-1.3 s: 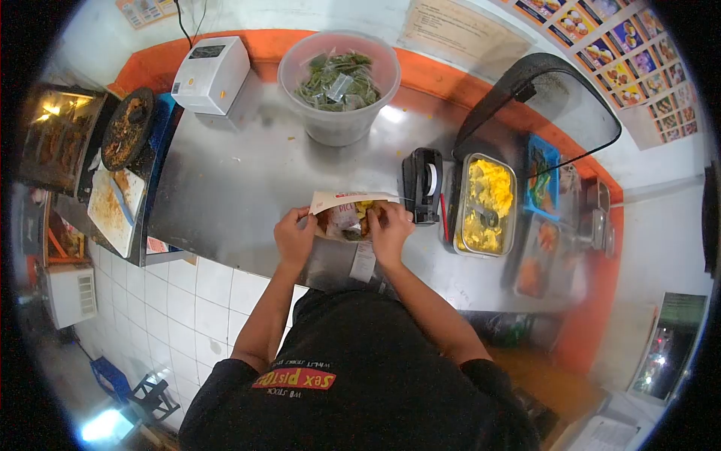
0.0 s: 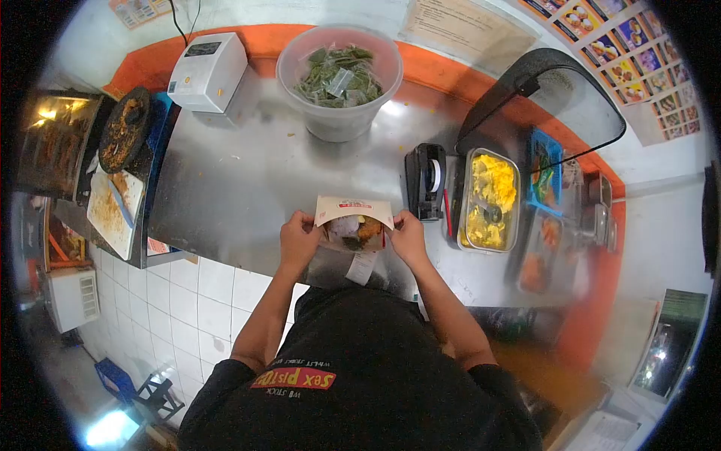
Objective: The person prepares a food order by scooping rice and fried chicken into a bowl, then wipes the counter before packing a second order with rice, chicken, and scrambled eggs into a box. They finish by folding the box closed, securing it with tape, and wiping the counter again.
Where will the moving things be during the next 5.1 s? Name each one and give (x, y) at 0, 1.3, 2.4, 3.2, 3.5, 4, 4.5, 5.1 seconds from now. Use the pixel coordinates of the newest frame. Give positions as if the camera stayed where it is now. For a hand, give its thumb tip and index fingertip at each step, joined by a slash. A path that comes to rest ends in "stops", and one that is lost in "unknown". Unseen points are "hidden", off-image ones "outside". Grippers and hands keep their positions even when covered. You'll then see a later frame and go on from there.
white cardboard food box with red logo: (354, 220) (352, 226) (351, 223) (355, 221) (355, 216) (355, 214) (358, 211) (368, 210)
left hand: (319, 220)/(312, 219) (334, 253)/(325, 218) (337, 252)/(325, 220) (361, 244)/(373, 212) (359, 241)/(366, 210) (358, 240)/(364, 206) (362, 237)/(364, 197) (377, 237)/(358, 186)
right hand: (389, 222)/(395, 221) (376, 252)/(381, 217) (378, 244)/(383, 224) (387, 245)/(389, 227) (407, 271)/(403, 265) (451, 203)/(458, 199) (415, 232)/(415, 231) (379, 223)/(397, 229)

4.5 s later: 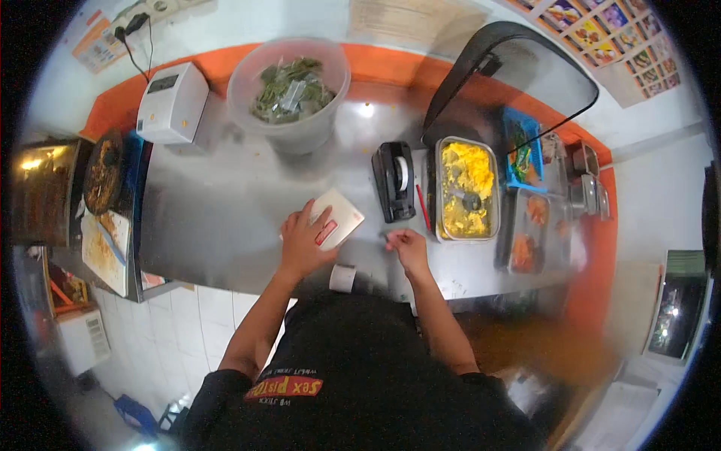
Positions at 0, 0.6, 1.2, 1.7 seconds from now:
white cardboard food box with red logo: (327, 221) (334, 220) (320, 218) (307, 225)
left hand: (334, 246)/(330, 207) (346, 245)/(319, 198) (334, 243)/(311, 201) (331, 275)/(329, 265)
right hand: (389, 233)/(389, 231) (347, 231)/(366, 235) (361, 211)/(380, 202) (411, 213)/(420, 209)

